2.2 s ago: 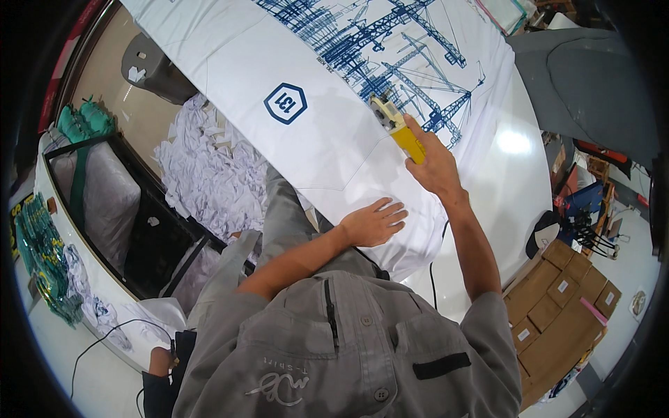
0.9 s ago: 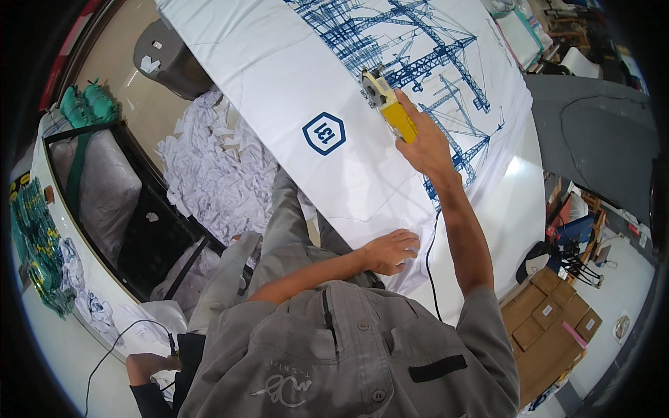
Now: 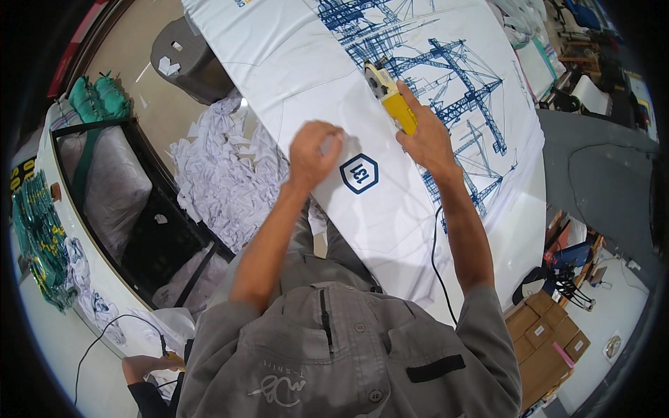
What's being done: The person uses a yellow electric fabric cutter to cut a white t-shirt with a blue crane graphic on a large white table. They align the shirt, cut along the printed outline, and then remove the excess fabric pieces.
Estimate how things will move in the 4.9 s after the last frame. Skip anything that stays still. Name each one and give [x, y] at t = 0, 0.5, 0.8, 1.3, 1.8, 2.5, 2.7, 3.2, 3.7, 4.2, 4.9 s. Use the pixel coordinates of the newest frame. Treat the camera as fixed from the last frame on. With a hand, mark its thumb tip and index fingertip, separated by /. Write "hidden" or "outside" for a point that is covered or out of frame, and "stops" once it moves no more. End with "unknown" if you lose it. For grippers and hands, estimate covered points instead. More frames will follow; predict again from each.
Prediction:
yellow electric fabric cutter: [393, 102] [377, 77] [368, 61] [344, 29] [325, 5] outside outside outside outside outside outside
white shirt fabric with blue crane print: [392, 78] [391, 66] [391, 61] [378, 45] [367, 26] [360, 6] [359, 2] outside outside outside outside
left hand: [337, 136]/[337, 133] [311, 90]/[296, 65] [313, 93]/[297, 68] [314, 94]/[299, 69] [318, 97]/[303, 71] [321, 101]/[306, 75] [324, 103]/[307, 77] [274, 63]/[261, 39] [250, 26]/[238, 10] [252, 27]/[239, 13] [256, 30]/[242, 16]
right hand: [405, 132]/[402, 83] [392, 106]/[386, 56] [384, 92]/[378, 43] [360, 59]/[352, 12] [339, 31]/outside [317, 3]/outside outside outside outside outside outside

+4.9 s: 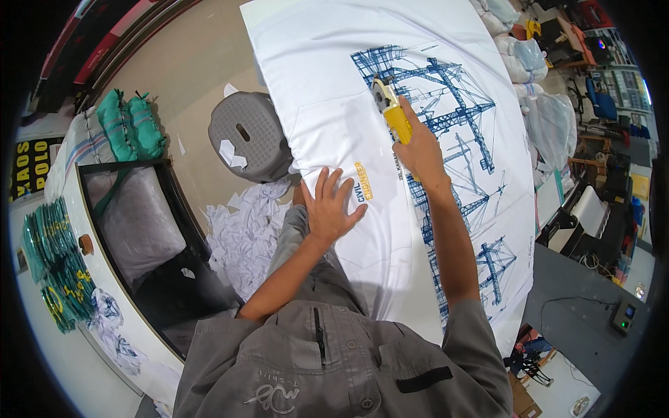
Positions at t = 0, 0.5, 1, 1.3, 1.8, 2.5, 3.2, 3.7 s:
yellow electric fabric cutter: [393, 114] [386, 97] [377, 82] [374, 75] [367, 67] [353, 58] [465, 288] [422, 375]
white shirt fabric with blue crane print: [444, 183] [445, 171] [446, 158] [447, 155] [451, 148] [446, 201] [462, 243] [454, 238]
long white fabric piece with logos: hidden hidden hidden hidden hidden hidden [389, 298] [335, 218]
left hand: [362, 208]/[350, 183] [363, 210]/[351, 185] [365, 214]/[354, 188] [366, 218]/[356, 191] [395, 216]/[424, 192] [394, 288]/[401, 290] [380, 251]/[394, 259] [351, 223]/[353, 208]
right hand: [401, 147]/[404, 98] [393, 125]/[395, 77] [384, 108]/[384, 62] [380, 100]/[382, 55] [372, 91]/[375, 47] [358, 80]/[361, 37] [452, 313]/[477, 314] [427, 381]/[428, 386]

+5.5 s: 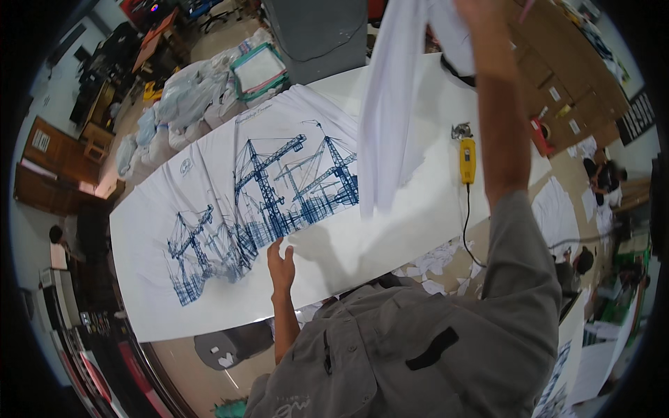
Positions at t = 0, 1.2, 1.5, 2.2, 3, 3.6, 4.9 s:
yellow electric fabric cutter: [466, 157] [466, 157] [466, 157] [466, 157] [466, 157] [475, 160] [377, 237]
white shirt fabric with blue crane print: [246, 199] [224, 215] [208, 206] [181, 214] [239, 243] [246, 229] [234, 252]
long white fabric piece with logos: [395, 104] [421, 89] stops
left hand: [290, 248]/[281, 238] [184, 294]/[190, 299] [135, 266]/[137, 259] [128, 338]/[128, 345] [222, 308]/[203, 311] [318, 247]/[300, 237] [335, 253]/[323, 237]
right hand: outside [399, 130]/[395, 131] [380, 35]/[374, 39] [416, 105]/[410, 103] [396, 178]/[402, 166] [471, 176]/[476, 174] [410, 256]/[400, 223]

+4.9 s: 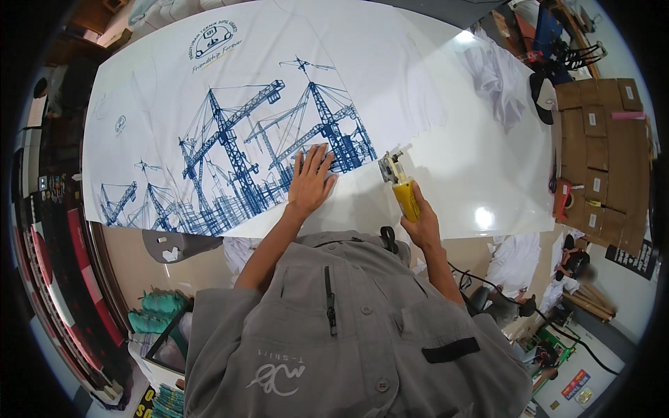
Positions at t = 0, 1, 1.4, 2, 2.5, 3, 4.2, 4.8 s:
yellow electric fabric cutter: [402, 191] [334, 71] [305, 19] outside outside outside [395, 82] [362, 49]
white shirt fabric with blue crane print: [225, 131] [213, 131] [214, 128] [217, 123] [213, 128] [209, 115] [208, 135] [208, 137]
left hand: [334, 176]/[330, 154] [338, 179]/[334, 158] [340, 184]/[336, 162] [381, 139]/[384, 114] [395, 199]/[403, 178] [338, 155]/[330, 129] [339, 173]/[340, 159] [344, 182]/[343, 162]
right hand: [406, 219]/[416, 182] [371, 128]/[378, 87] [347, 73]/[350, 35] [314, 20]/outside outside [388, 45]/[396, 9] [406, 115]/[395, 79] [394, 83]/[372, 50]

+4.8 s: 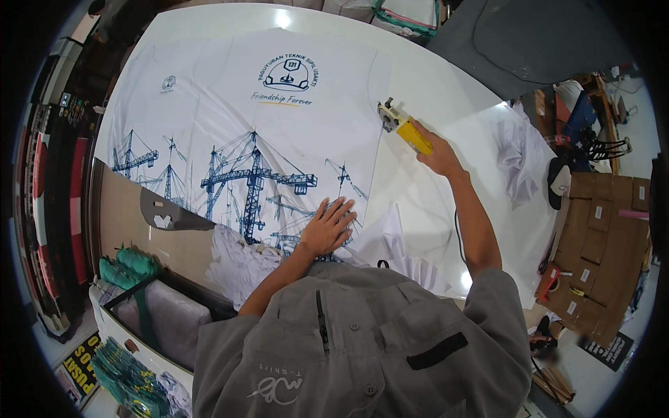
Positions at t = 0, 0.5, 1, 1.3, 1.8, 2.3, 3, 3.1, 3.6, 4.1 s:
yellow electric fabric cutter: [408, 130] [395, 122] [384, 103] [383, 91] [386, 68] [428, 84] [472, 191] [463, 197] [430, 237] [338, 252]
white shirt fabric with blue crane print: [240, 146] [244, 147] [244, 143] [244, 143] [245, 143] [243, 129] [249, 128] [252, 124] [298, 106] [262, 123]
left hand: [350, 233]/[354, 214] [351, 232]/[355, 214] [352, 232]/[357, 213] [352, 232]/[357, 214] [351, 234]/[357, 216] [373, 146]/[371, 124] [360, 156]/[349, 128] [376, 136]/[364, 109] [387, 70]/[374, 50] [225, 179]/[214, 158]
right hand: [423, 156]/[414, 119] [404, 149]/[405, 111] [386, 131]/[397, 95] [381, 116]/[396, 83] [381, 88]/[398, 59] [422, 101]/[438, 78] [465, 212]/[488, 188] [454, 218]/[477, 195] [418, 261]/[443, 233] [335, 283]/[352, 250]

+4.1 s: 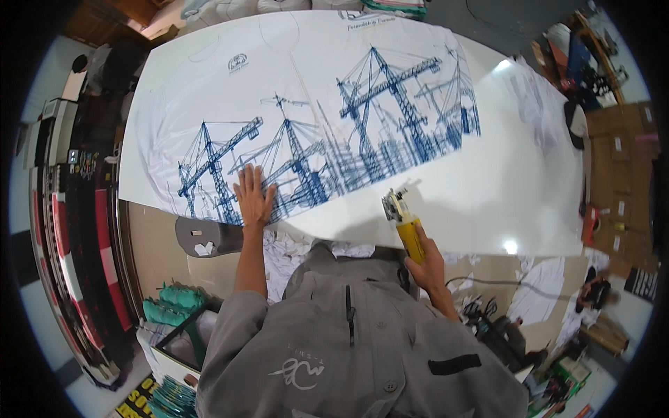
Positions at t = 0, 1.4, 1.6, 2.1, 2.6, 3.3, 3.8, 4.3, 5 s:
yellow electric fabric cutter: [408, 229] [370, 223] [368, 217] [362, 192] [349, 153] [323, 94] [307, 59] [330, 69] [408, 166]
white shirt fabric with blue crane print: [298, 120] hidden [291, 131] [290, 130] [288, 129] [276, 122] [273, 120] [262, 124] [244, 135]
right hand: [410, 260]/[420, 223] [372, 247]/[384, 214] [371, 244]/[381, 208] [369, 222]/[375, 182] [357, 184]/[360, 142] [330, 120]/[333, 81] [313, 80]/[315, 47] [332, 87]/[344, 53] [404, 190]/[423, 158]

